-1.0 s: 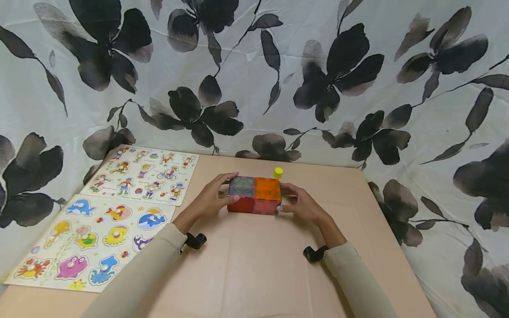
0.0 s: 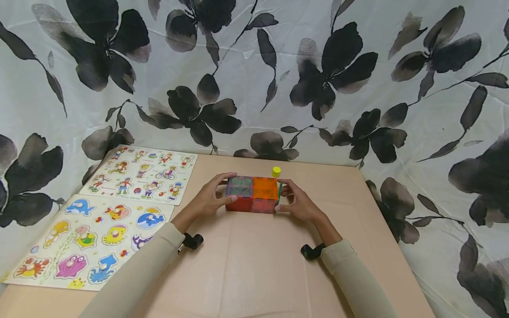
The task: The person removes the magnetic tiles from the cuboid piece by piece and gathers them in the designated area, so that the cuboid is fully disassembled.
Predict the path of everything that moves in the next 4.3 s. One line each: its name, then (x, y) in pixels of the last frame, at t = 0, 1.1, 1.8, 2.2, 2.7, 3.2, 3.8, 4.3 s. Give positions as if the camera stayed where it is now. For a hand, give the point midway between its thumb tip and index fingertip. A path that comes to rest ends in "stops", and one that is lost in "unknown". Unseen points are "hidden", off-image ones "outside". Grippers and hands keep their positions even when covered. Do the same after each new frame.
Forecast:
green square magnetic tile: (279, 196) (286, 202) (300, 193) (292, 191) (291, 191) stops
orange square magnetic tile: (266, 188) (266, 188) (266, 188) (266, 188) (266, 188) (265, 189) (264, 187) (290, 182)
right hand: (275, 194) (293, 204) (308, 195) (301, 190) (300, 189) (272, 191) (270, 187) (298, 182)

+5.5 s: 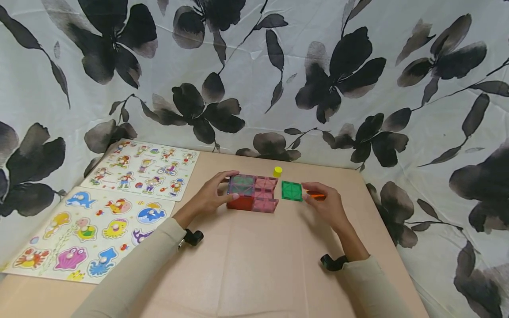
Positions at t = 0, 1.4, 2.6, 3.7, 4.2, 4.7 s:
pink square magnetic tile: (265, 205) (320, 206) (341, 195) (345, 194) stops
pink square magnetic tile: (266, 184) (266, 184) (266, 184) (269, 178) (287, 192) (296, 211)
right hand: (302, 192) (328, 196) (337, 177) (275, 169) (294, 183) (305, 203)

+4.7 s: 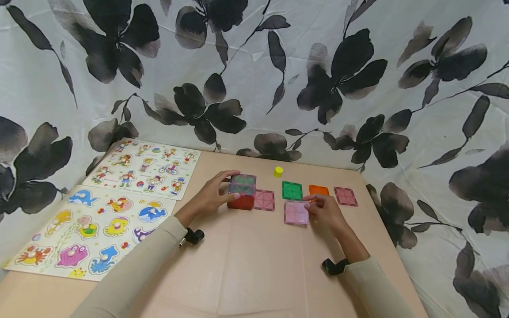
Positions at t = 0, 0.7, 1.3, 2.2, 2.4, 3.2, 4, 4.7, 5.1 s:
pink square magnetic tile: (243, 185) (243, 185) (242, 183) (288, 190) (304, 201) (324, 217) stops
red square magnetic tile: (240, 202) (240, 202) (240, 202) (240, 202) (240, 202) (240, 202) (240, 202) (240, 205) (252, 212)
right hand: (305, 205) (269, 191) (248, 184) (295, 192) (313, 201) (333, 218) (263, 205) (247, 207) (257, 208)

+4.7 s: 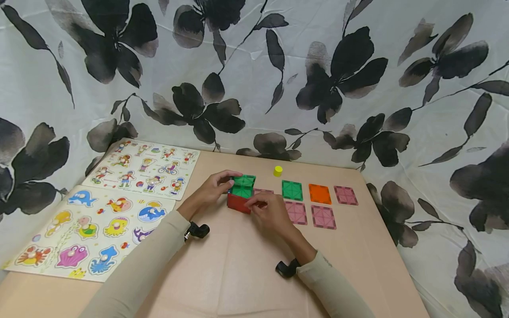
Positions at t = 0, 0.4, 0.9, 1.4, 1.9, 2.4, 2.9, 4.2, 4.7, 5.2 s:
red square magnetic tile: (239, 204) (251, 212) (272, 214) (291, 214) (308, 215) (324, 218) (346, 220) (354, 226) stops
right hand: (247, 206) (257, 207) (279, 208) (299, 207) (320, 208) (337, 210) (358, 213) (316, 199) (270, 197) (264, 201)

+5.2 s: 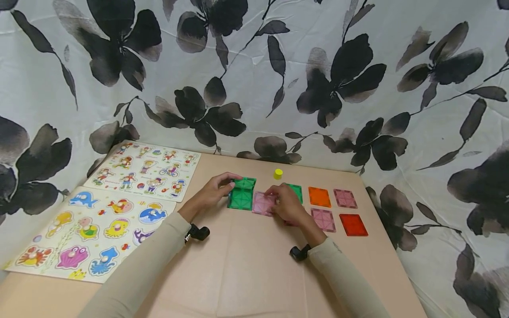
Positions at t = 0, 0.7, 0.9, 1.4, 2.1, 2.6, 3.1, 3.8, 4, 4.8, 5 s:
pink square magnetic tile: (264, 204) (272, 217) (280, 224) (298, 238) (296, 245) (292, 249) stops
right hand: (265, 203) (280, 209) (288, 215) (304, 228) (304, 233) (289, 221) (271, 212) (260, 206) (258, 202) (245, 192) (245, 191)

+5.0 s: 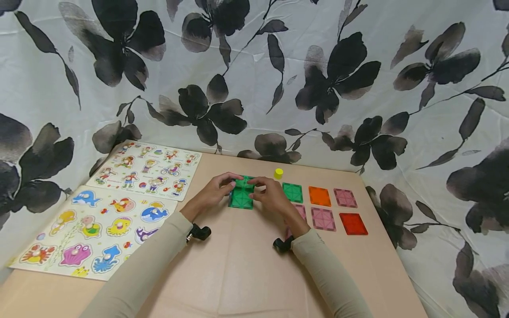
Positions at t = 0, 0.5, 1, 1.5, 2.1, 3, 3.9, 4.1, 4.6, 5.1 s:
green square magnetic tile: (244, 183) (246, 181) (262, 179) (272, 181) (268, 190) (272, 197) (311, 217) (320, 223) (335, 240) (335, 247)
green square magnetic tile: (241, 200) (241, 200) (254, 201) (265, 201) stops
right hand: (247, 189) (249, 187) (266, 183) (277, 185) (274, 194) (278, 202) (319, 216) (327, 222) (342, 237) (342, 244)

